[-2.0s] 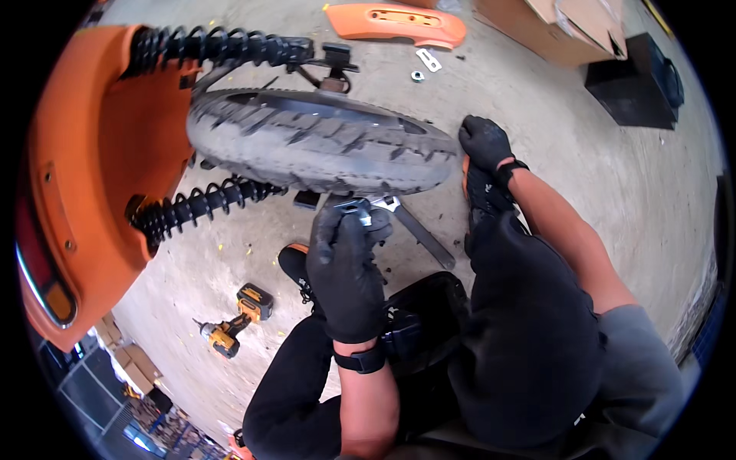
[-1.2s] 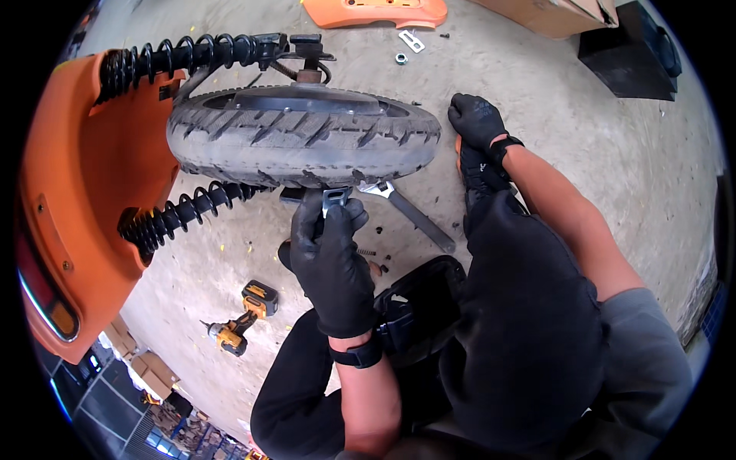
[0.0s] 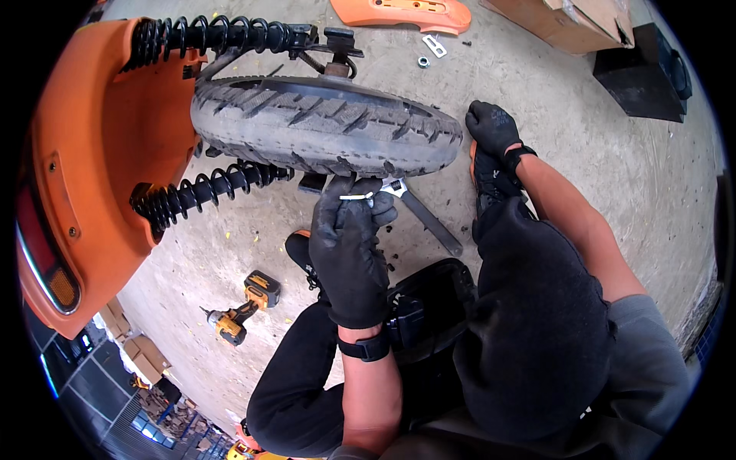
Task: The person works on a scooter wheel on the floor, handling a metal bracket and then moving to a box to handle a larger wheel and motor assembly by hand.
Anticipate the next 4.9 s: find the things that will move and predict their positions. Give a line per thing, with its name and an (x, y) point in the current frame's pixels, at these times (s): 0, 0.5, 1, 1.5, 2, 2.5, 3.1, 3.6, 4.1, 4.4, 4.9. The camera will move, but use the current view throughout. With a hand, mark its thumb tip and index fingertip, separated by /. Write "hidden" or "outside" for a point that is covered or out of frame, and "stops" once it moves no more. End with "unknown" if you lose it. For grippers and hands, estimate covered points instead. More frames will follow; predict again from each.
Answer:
small silver metal bracket: (358, 198) (360, 198) (366, 193) (364, 195) (360, 199) (362, 195) (362, 190) (388, 213) (375, 190) (364, 183) (348, 199)
left hand: (354, 200)/(350, 180) (357, 203)/(350, 182) (353, 200)/(353, 183) (358, 201)/(355, 182) (353, 204)/(347, 182) (362, 200)/(349, 179) (365, 198)/(354, 178) (387, 212)/(390, 197) (366, 193)/(367, 179) (358, 190)/(354, 176) (349, 208)/(343, 191)

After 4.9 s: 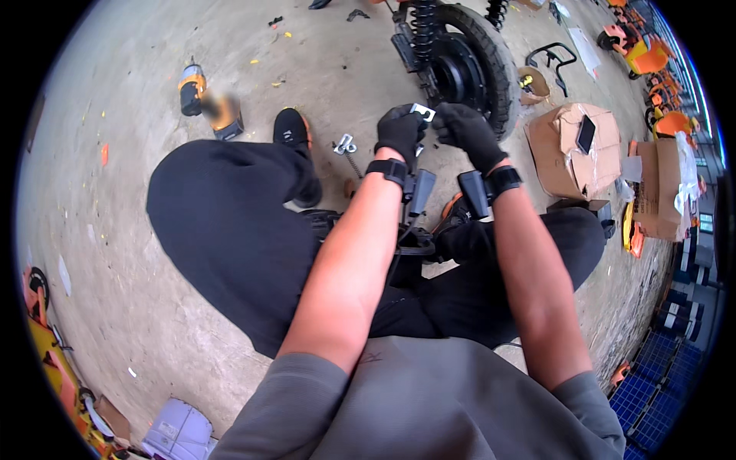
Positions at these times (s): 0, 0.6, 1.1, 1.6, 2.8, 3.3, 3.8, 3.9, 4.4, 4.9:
small silver metal bracket: (422, 113) (432, 119) (427, 103) (434, 99) (428, 95) stops
left hand: (420, 116)/(421, 108) (424, 122)/(426, 121) (422, 105)/(426, 108) (429, 101)/(435, 103) (424, 97)/(427, 99) (433, 97)/(433, 97) (432, 98)/(432, 97) (429, 96)/(429, 94) (423, 94)/(426, 93) (435, 98)/(431, 97)
right hand: (445, 108)/(436, 109) (437, 119)/(435, 119) (438, 105)/(439, 102) (458, 141)/(450, 128) (421, 158)/(422, 150) (423, 152)/(415, 138) (420, 150)/(414, 137) (421, 149)/(418, 136) stops

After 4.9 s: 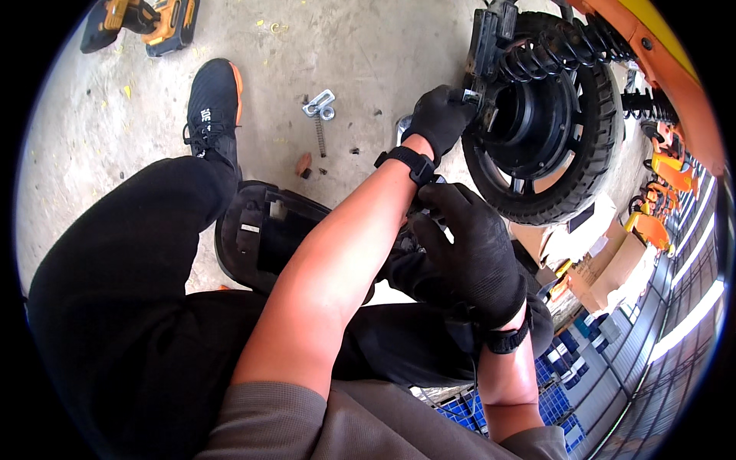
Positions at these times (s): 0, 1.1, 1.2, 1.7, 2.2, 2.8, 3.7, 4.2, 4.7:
small silver metal bracket: (470, 97) (469, 93) (469, 93) (473, 93) (473, 93) (470, 92) (457, 94) (461, 138) (478, 146)
left hand: (471, 109)/(465, 101) (471, 108)/(466, 99) (471, 106)/(468, 97) (468, 102)/(464, 100) (463, 99)/(460, 98) (460, 98)/(463, 96) (455, 93)/(458, 89) (465, 132)/(473, 123) (467, 123)/(473, 123)
right hand: (421, 220)/(426, 195) (420, 227)/(425, 195) (419, 229)/(424, 197) (419, 229)/(422, 196) (423, 231)/(425, 195) (424, 230)/(429, 196) (425, 228)/(428, 198) (472, 170)/(480, 160) (483, 152)/(484, 149)

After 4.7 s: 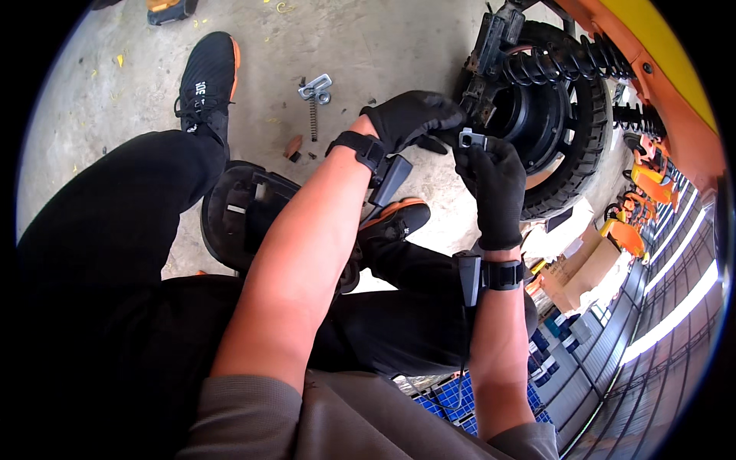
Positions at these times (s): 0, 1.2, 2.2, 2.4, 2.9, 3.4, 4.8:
small silver metal bracket: (471, 140) (457, 115) (454, 102) (454, 97) (461, 91) (465, 90) (467, 92)
left hand: (463, 118)/(467, 118) (453, 111)/(456, 107) (445, 104)/(445, 107) (447, 97)/(443, 101) (453, 90)/(447, 95) (458, 91)/(453, 92) (463, 104)/(467, 79)
right hand: (476, 146)/(477, 143) (467, 144)/(469, 142) (468, 142)/(470, 138) (446, 156)/(454, 147) (438, 177)/(448, 162) (436, 182)/(443, 165) (434, 184)/(442, 163)

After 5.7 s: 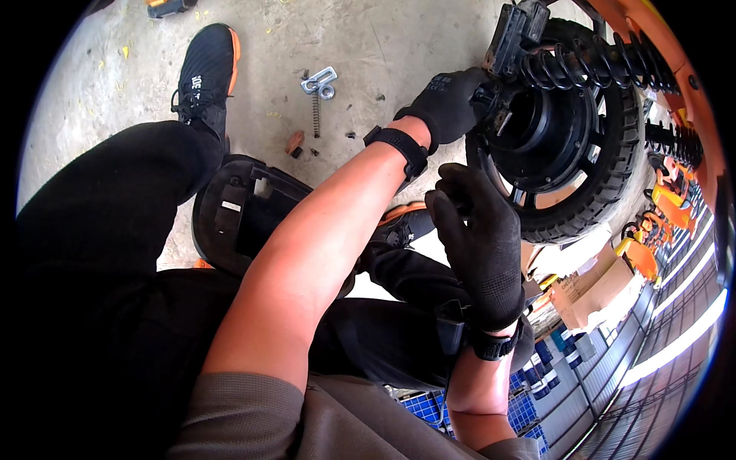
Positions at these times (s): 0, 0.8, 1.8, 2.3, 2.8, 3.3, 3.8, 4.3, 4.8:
left hand: (487, 107)/(486, 82) (487, 107)/(489, 81) (474, 99)/(476, 76) (477, 93)/(476, 92) (476, 101)/(482, 93) (481, 104)/(487, 104) (486, 105)/(490, 114) (483, 110)/(490, 113) (488, 112)/(477, 88)
right hand: (434, 201)/(446, 175) (609, 230)/(614, 223) (561, 203)/(583, 197) (562, 204)/(580, 198) (562, 205)/(580, 197) (557, 205)/(584, 197) stops

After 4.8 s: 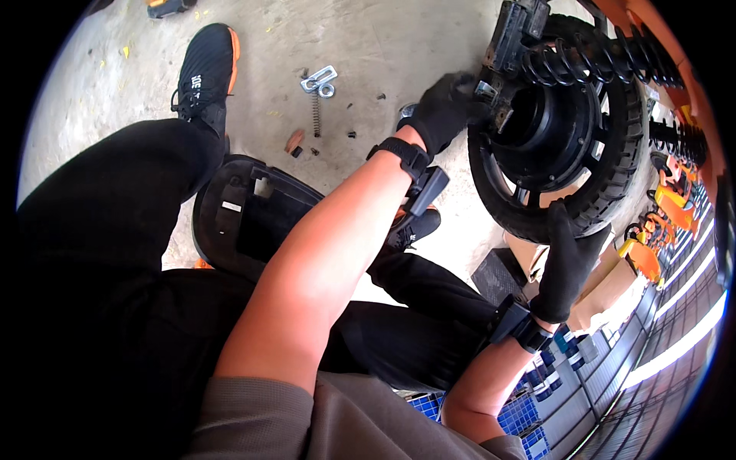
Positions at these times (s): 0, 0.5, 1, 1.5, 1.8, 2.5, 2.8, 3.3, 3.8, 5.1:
small silver metal bracket: (486, 91) (478, 94) (481, 93) (485, 88) (485, 89) (479, 90) (462, 80) (439, 132) (466, 142) (543, 201)
left hand: (490, 110)/(479, 87) (486, 105)/(484, 80) (483, 104)/(486, 82) (474, 86)/(478, 84) (475, 87)/(479, 87) (471, 85)/(474, 88) (456, 75)/(461, 78) (438, 127)/(442, 121) (463, 144)/(465, 143) (533, 206)/(538, 181)
right hand: (558, 207)/(588, 196) (558, 207)/(588, 196) (560, 206)/(587, 196) (563, 205)/(583, 197) (562, 206)/(584, 197) (558, 208)/(586, 198) (558, 207)/(588, 199) (585, 221)/(614, 212) (577, 217)/(583, 200) (539, 248)/(533, 227)

